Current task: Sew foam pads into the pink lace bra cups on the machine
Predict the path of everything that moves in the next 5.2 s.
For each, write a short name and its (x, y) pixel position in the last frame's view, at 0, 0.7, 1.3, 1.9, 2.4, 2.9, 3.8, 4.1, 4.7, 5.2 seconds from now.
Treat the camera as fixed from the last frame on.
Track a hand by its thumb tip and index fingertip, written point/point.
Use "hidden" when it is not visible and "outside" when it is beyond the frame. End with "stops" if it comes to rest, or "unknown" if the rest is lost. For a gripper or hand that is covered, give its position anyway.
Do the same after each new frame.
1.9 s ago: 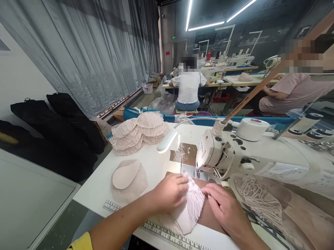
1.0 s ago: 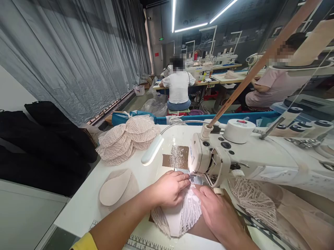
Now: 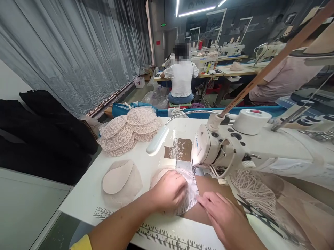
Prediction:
pink lace bra cup with foam pad: (178, 191) (175, 186) (174, 186) (174, 171) (171, 164) (170, 161) (182, 195) (180, 195) (176, 190) (176, 193)
left hand: (184, 191)/(184, 192) (189, 201)/(197, 198) (188, 202)/(198, 192) (186, 184)/(195, 177) (187, 178)/(195, 176) (183, 175)/(194, 171) (188, 187)/(192, 182) (185, 184)/(191, 177) (170, 163)/(172, 163) (169, 174)/(178, 179)
right hand: (212, 208)/(197, 200) (217, 214)/(198, 204) (217, 210)/(197, 200) (210, 192)/(195, 186) (209, 186)/(193, 176) (209, 184)/(194, 176) (209, 186)/(196, 176) (207, 189)/(195, 181) (200, 192)/(191, 191) (201, 194)/(190, 189)

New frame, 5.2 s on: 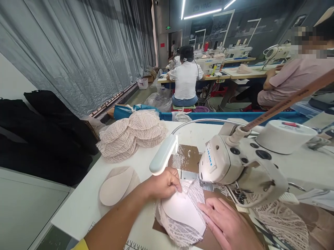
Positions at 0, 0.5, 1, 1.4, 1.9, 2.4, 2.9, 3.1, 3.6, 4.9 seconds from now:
pink lace bra cup with foam pad: (181, 212) (182, 212) (184, 212) (185, 212) (184, 209) (184, 191) (182, 183) (181, 180) stops
left hand: (173, 188)/(184, 194) (173, 188)/(183, 195) (189, 192)/(192, 193) (194, 205)/(198, 201) (195, 206)/(204, 194) (194, 201)/(203, 193) (197, 199)/(204, 192) (195, 194)/(202, 189) (201, 211)/(203, 199) (199, 202)/(198, 200)
right hand: (211, 215)/(198, 207) (211, 216)/(198, 207) (209, 217)/(200, 214) (215, 211)/(202, 201) (216, 208)/(201, 196) (217, 203)/(202, 190) (216, 205)/(202, 193) (216, 204)/(201, 191) (217, 202)/(204, 191) (218, 207)/(205, 194)

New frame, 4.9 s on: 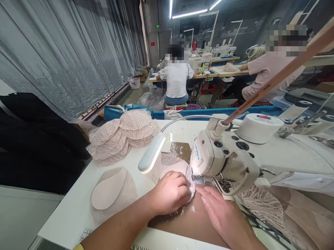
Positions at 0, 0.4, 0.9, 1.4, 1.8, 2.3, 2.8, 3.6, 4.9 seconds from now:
pink lace bra cup with foam pad: (175, 174) (175, 174) (173, 171) (172, 171) (171, 166) (171, 156) (164, 159) stops
pink lace bra cup with foam pad: (112, 193) (112, 193) (112, 193) (112, 193) (112, 193) (112, 193) (112, 193) (188, 236) (189, 226)
left hand: (191, 196)/(190, 194) (190, 195)/(191, 193) (192, 193)/(193, 190) (191, 195)/(193, 193) (189, 185)/(192, 181) (180, 175)/(184, 167) (149, 173)/(149, 161) (188, 218)/(195, 201) (195, 194)/(187, 188)
right hand: (209, 198)/(196, 188) (209, 200)/(194, 194) (209, 196)/(194, 186) (210, 200)/(194, 190) (208, 195)/(193, 185) (204, 196)/(194, 187) (203, 199)/(194, 190) (201, 212)/(203, 211) (201, 204)/(205, 215)

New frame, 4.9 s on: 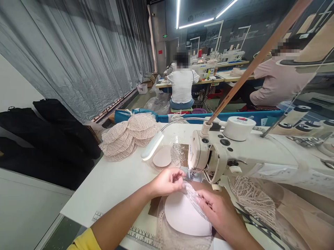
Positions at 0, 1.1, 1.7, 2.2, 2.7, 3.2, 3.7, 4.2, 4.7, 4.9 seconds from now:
pink lace bra cup with foam pad: (185, 217) (185, 210) (176, 199) (173, 195) (173, 194) (172, 195) (172, 195) (172, 195) (172, 194) (171, 191)
left hand: (190, 187)/(185, 182) (187, 196)/(191, 182) (181, 187)/(190, 179) (182, 192)/(189, 186) (188, 187)/(186, 191) (188, 187)/(188, 191) (187, 196)/(193, 195) (188, 191)/(194, 184) (189, 192)/(192, 184) (187, 188)/(190, 180)
right hand: (196, 197)/(200, 207) (198, 196)/(193, 184) (202, 192)/(195, 185) (200, 195)/(194, 195) (200, 197)/(195, 201) (196, 200)/(192, 203) (203, 195)/(192, 189) (203, 195)/(191, 188) (203, 195)/(191, 186) (203, 193)/(191, 184)

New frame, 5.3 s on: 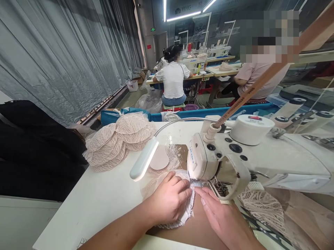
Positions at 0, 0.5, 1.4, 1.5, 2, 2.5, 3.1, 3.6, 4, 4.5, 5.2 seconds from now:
pink lace bra cup with foam pad: (170, 199) (170, 197) (174, 191) (174, 191) (173, 185) (174, 183) (174, 184) (175, 184) (174, 183) stops
left hand: (187, 202)/(194, 194) (190, 205)/(196, 191) (187, 196)/(194, 188) (187, 195)/(194, 188) (185, 193)/(189, 182) (176, 205)/(172, 204) (170, 228)/(177, 224) (182, 199)/(189, 193) (187, 203)/(194, 193) (186, 203)/(192, 191) (188, 210)/(190, 205)
right hand: (206, 199)/(193, 189) (205, 197)/(193, 189) (205, 198)/(192, 190) (205, 198)/(193, 189) (204, 198)/(192, 188) (206, 206)/(190, 201) (204, 208)/(188, 203) (205, 205)/(189, 196) (210, 205)/(192, 194) (209, 205)/(192, 193) (206, 216)/(193, 216)

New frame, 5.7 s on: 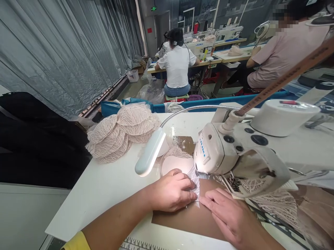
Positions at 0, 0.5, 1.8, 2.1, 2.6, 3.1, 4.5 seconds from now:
pink lace bra cup with foam pad: (179, 172) (179, 172) (176, 163) (177, 166) (179, 190) (179, 188) (173, 165)
left hand: (195, 201)/(197, 198) (194, 190)/(199, 183) (189, 179)/(194, 175) (190, 186)/(188, 175) (200, 202)/(199, 192) (197, 199)/(200, 188) (184, 177)/(194, 170)
right hand: (214, 206)/(198, 201) (215, 209)/(200, 205) (214, 192)/(198, 181) (212, 192)/(199, 181) (217, 199)/(201, 190) (215, 203)/(200, 196) (215, 193)/(197, 180)

